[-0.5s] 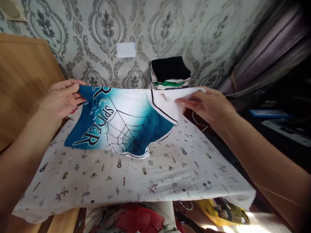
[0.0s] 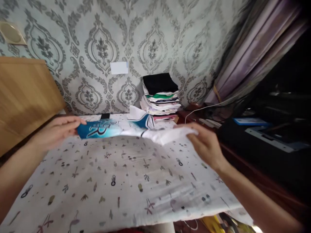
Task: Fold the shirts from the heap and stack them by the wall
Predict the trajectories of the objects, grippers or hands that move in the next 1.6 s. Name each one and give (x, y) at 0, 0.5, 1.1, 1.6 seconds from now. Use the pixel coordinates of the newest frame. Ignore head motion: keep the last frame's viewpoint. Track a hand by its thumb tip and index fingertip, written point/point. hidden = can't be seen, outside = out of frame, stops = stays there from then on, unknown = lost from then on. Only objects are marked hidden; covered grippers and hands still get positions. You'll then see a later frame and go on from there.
blue and white spider-print T-shirt: (131, 128) (125, 157) (125, 162) (126, 162)
left hand: (83, 123)/(85, 125) (83, 164)/(81, 168) (118, 143)/(119, 137) (99, 134)/(97, 133)
right hand: (184, 131)/(177, 129) (174, 188)/(166, 186) (135, 135)/(133, 133) (141, 128)/(142, 124)

